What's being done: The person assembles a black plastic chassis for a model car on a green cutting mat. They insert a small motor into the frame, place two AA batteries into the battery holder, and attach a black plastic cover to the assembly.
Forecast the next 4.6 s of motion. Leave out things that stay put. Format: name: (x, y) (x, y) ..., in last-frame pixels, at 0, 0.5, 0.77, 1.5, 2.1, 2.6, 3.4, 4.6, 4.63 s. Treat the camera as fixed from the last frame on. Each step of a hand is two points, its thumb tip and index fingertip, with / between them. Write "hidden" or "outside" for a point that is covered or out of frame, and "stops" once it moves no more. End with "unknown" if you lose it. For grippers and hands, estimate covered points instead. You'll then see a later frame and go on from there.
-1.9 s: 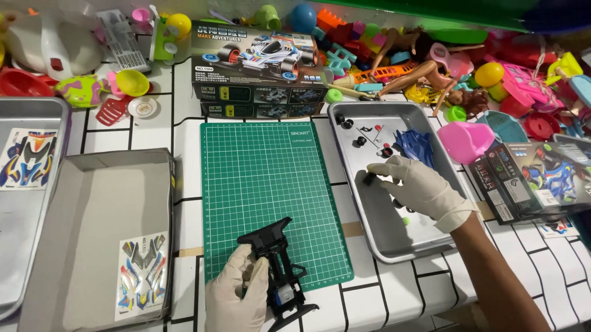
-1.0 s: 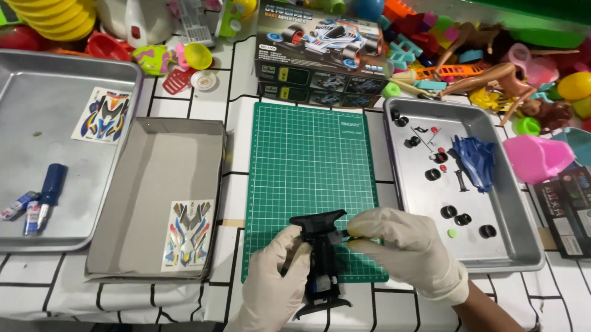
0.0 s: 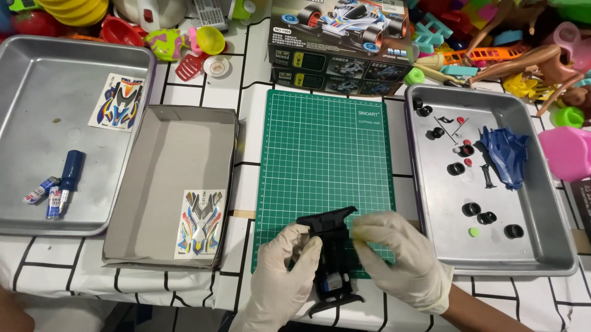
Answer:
black model car chassis: (332, 261) (338, 265) (342, 265) (348, 265) (349, 265) (352, 265) (353, 250) (331, 235) (331, 236)
left hand: (319, 242)/(320, 235) (327, 256)/(323, 239) (329, 258)/(322, 248) (334, 259)/(334, 261) (336, 267)/(339, 245) (339, 269)/(343, 256) (341, 254)/(340, 225) (321, 247)/(308, 200) (321, 248)/(309, 201)
right hand: (355, 235)/(355, 231) (355, 248)/(357, 245) (357, 247)/(359, 245) (364, 253)/(362, 250) (366, 258)/(368, 256) (367, 259)/(376, 263) (368, 233)/(377, 234) (495, 180)/(489, 175) (496, 181)/(489, 174)

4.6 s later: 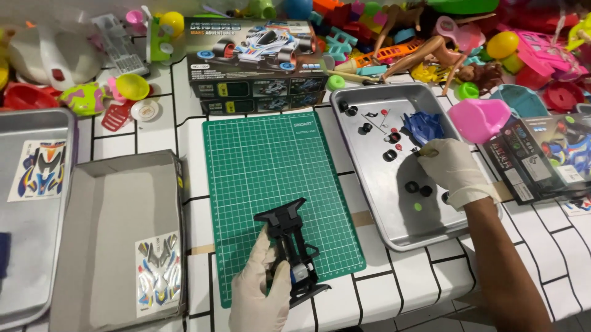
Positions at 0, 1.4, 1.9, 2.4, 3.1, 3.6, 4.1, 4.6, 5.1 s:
black model car chassis: (292, 249) (294, 251) (285, 247) (285, 244) (278, 242) stops
narrow black plastic clip: (419, 153) (292, 230) hidden hidden hidden hidden hidden hidden hidden
left hand: (284, 264)/(264, 221) (287, 265)/(274, 229) (279, 262)/(265, 227) (277, 260)/(258, 232) (277, 260)/(235, 227) (280, 263)/(242, 227) stops
right hand: (426, 159)/(419, 155) (314, 242)/(295, 249) (317, 230)/(309, 216) (305, 236)/(299, 224) (430, 186)/(420, 177) (417, 183)/(409, 172) (421, 190)/(412, 173) (420, 188)/(410, 175) (420, 188)/(410, 178)

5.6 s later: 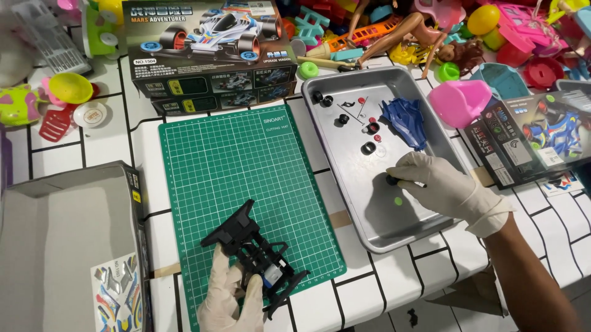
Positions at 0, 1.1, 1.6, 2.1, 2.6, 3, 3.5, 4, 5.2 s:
left hand: (256, 280)/(213, 241) (259, 286)/(220, 245) (261, 280)/(223, 240) (261, 284)/(226, 240) (261, 283)/(227, 239) (251, 272)/(242, 243) (241, 258)/(253, 244) (245, 258)/(257, 244) (260, 282)/(227, 241)

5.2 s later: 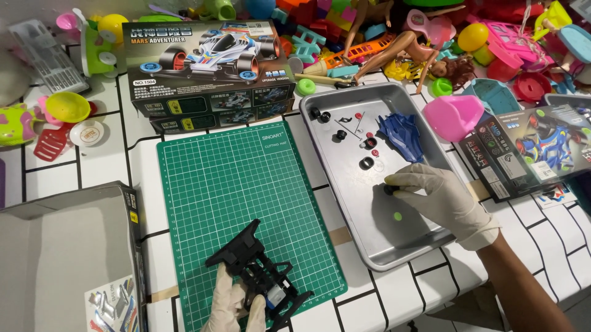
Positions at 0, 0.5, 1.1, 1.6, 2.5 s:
left hand: (258, 300)/(224, 259) (246, 287)/(238, 263) (227, 264)/(257, 260) (257, 302)/(221, 255) (242, 291)/(231, 268)

